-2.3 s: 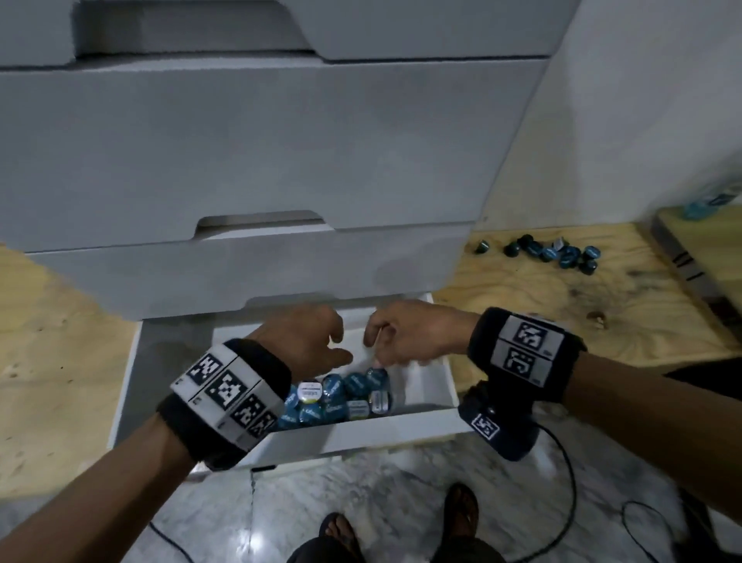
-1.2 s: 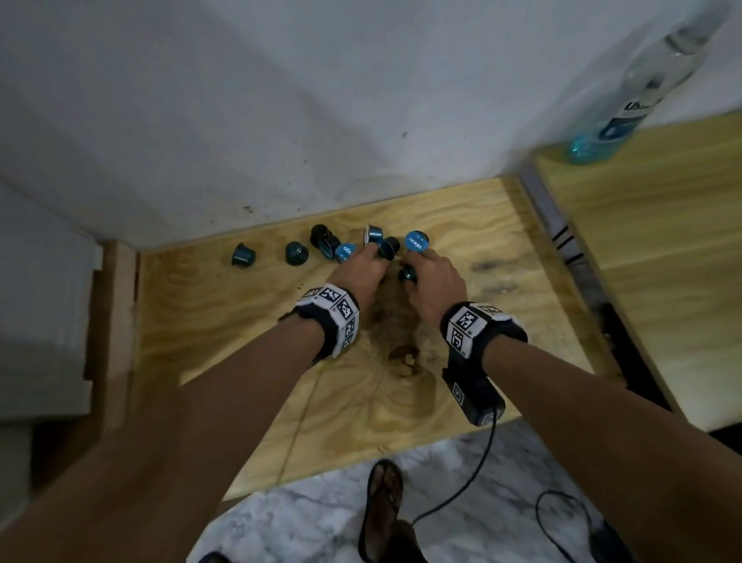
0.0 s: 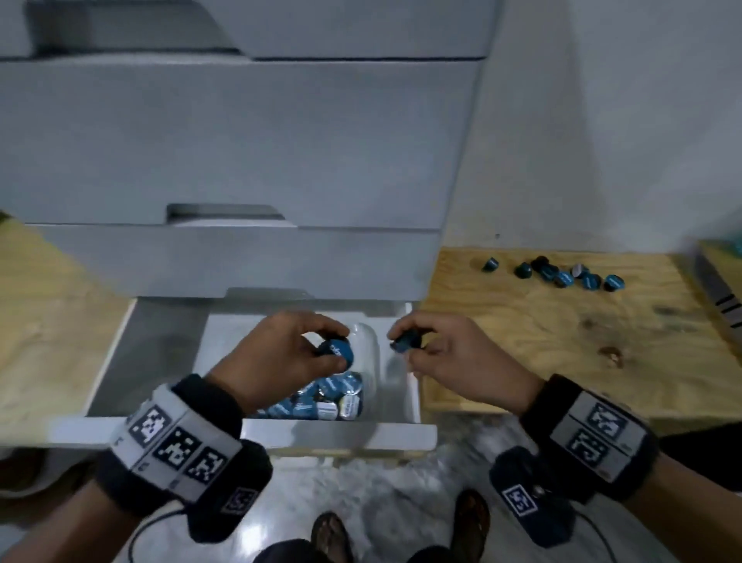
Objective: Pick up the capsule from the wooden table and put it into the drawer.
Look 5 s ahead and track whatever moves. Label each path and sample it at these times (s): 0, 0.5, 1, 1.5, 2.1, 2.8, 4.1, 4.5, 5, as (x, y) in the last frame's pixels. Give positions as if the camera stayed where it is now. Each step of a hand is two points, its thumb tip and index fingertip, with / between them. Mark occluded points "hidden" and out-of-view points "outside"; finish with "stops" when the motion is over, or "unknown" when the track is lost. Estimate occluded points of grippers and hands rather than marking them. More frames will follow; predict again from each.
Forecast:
blue coffee capsule: (336, 351) (282, 348) (289, 357) (289, 366) (283, 370) hidden hidden hidden hidden
blue coffee capsule: (406, 340) (310, 350) (313, 354) (310, 359) (305, 364) hidden hidden hidden hidden
blue coffee capsule: (590, 281) (590, 281) (590, 281) (590, 281) (590, 281) (590, 281) (637, 295) (458, 368) (321, 340)
blue coffee capsule: (613, 282) (613, 282) (613, 282) (613, 282) (613, 282) (613, 282) (623, 290) (478, 344) (339, 342)
left hand: (347, 362)/(354, 336) (280, 343)/(287, 336) (289, 351)/(293, 341) (287, 358)/(293, 346) (289, 356)/(295, 341) (610, 323)/(597, 319) (661, 298)/(654, 281) (482, 381)/(491, 352) (321, 339)/(324, 326)
right hand: (408, 354)/(392, 344) (310, 352)/(316, 346) (316, 351)/(324, 350) (309, 356)/(321, 350) (317, 354)/(324, 346) (583, 313)/(584, 315) (619, 296)/(622, 290) (480, 347)/(474, 333) (343, 340)/(343, 334)

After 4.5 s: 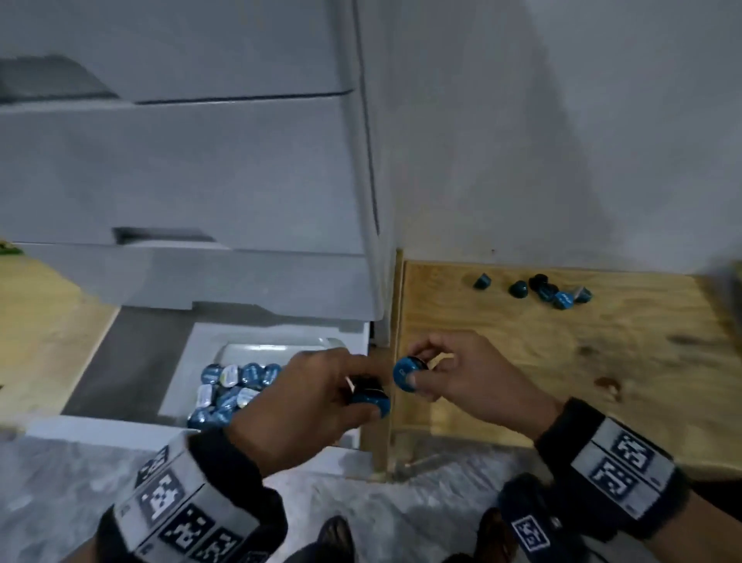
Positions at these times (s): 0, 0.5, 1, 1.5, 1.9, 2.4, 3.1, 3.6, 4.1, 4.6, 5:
blue coffee capsule: (369, 398) (283, 354) hidden hidden hidden hidden hidden hidden hidden hidden hidden
blue coffee capsule: (408, 373) (295, 358) (308, 372) (305, 372) (302, 372) hidden hidden hidden hidden hidden hidden
blue coffee capsule: (562, 300) (562, 300) (562, 300) (562, 300) (562, 300) (562, 300) (569, 301) (600, 307) (446, 345) (206, 342) (221, 353)
white-lidded coffee capsule: (582, 295) (582, 295) (582, 295) (582, 295) (582, 295) (582, 295) (592, 289) (601, 284) (466, 335) (238, 369) (246, 354)
left hand: (386, 415)/(401, 385) (281, 353)/(288, 340) (296, 374)/(295, 361) (295, 367)/(299, 358) (286, 365)/(294, 349) (506, 352)/(502, 345) (562, 304)/(557, 295) (609, 309)/(593, 295) (457, 351)/(463, 331) (203, 343)/(213, 330) (221, 348)/(224, 341)
right hand: (408, 376)/(406, 360) (297, 356)/(302, 350) (310, 368)/(317, 348) (317, 358)/(318, 349) (308, 372)/(304, 359) (503, 342)/(498, 335) (574, 284)/(584, 297) (605, 282)/(602, 287) (462, 323)/(457, 330) (234, 371)/(233, 365) (237, 356)/(252, 350)

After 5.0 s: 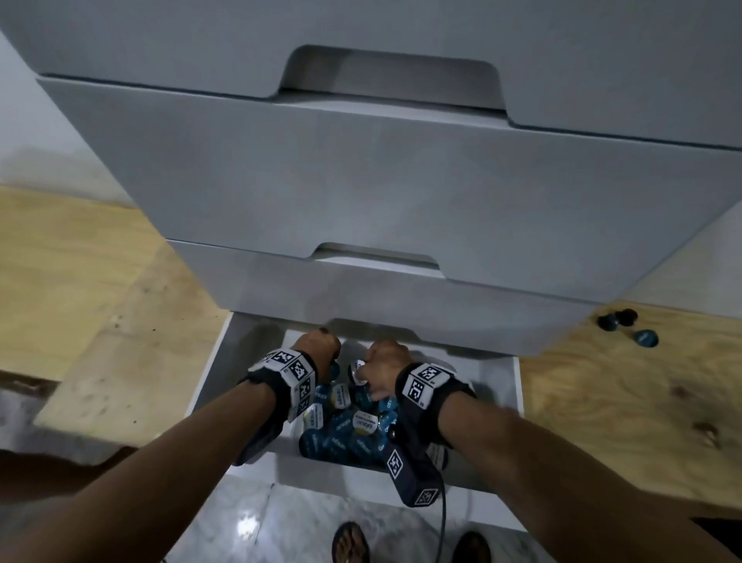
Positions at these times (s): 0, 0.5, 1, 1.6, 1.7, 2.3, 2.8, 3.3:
dark teal coffee capsule: (575, 312) (575, 312) (575, 312) (575, 312) (575, 312) (575, 312) (616, 327) (671, 348)
blue coffee capsule: (646, 338) (646, 338) (646, 338) (646, 338) (646, 338) (646, 338) (641, 335) (686, 344)
left hand: (335, 365)/(331, 355) (330, 367)/(331, 348) (330, 365)/(332, 348) (341, 376)/(347, 358) (360, 379)/(365, 363) (731, 386)/(713, 381) (572, 324)/(577, 306) (682, 350)/(671, 338)
right hand: (355, 376)/(363, 368) (356, 377)/(361, 381) (358, 372)/(363, 372) (377, 380)/(376, 379) (401, 392)/(397, 391) (697, 370)/(691, 380) (648, 339)/(643, 324) (696, 345)/(679, 336)

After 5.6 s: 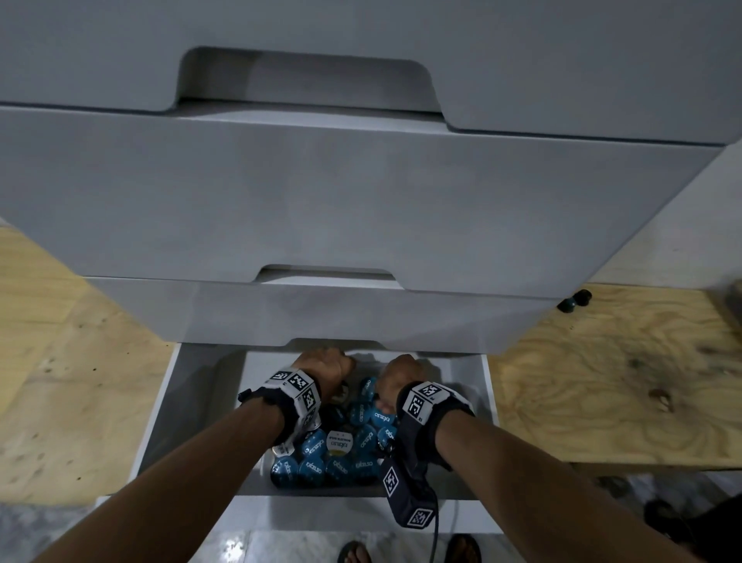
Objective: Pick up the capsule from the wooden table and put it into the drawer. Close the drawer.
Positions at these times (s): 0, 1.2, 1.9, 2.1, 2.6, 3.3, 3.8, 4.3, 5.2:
dark teal coffee capsule: (566, 305) (566, 305) (566, 305) (568, 303) (613, 323) (533, 462) (377, 382) (386, 367) hidden
dark coffee capsule: (582, 297) (582, 297) (582, 297) (582, 297) (618, 304) (544, 419) (414, 391) (403, 384) hidden
left hand: (341, 388)/(344, 366) (462, 399)/(458, 390) (603, 323)/(592, 306) (577, 307)/(563, 287) (631, 325)/(618, 312) (574, 500)/(577, 463) (385, 395)/(387, 380) (392, 380)/(386, 373) (390, 382)/(374, 364)
right hand: (381, 378)/(386, 376) (496, 407)/(493, 409) (613, 306)/(599, 293) (593, 302)/(577, 285) (625, 304)/(608, 295) (549, 439)/(525, 416) (421, 396)/(416, 376) (420, 380)/(414, 375) (412, 372)/(409, 366)

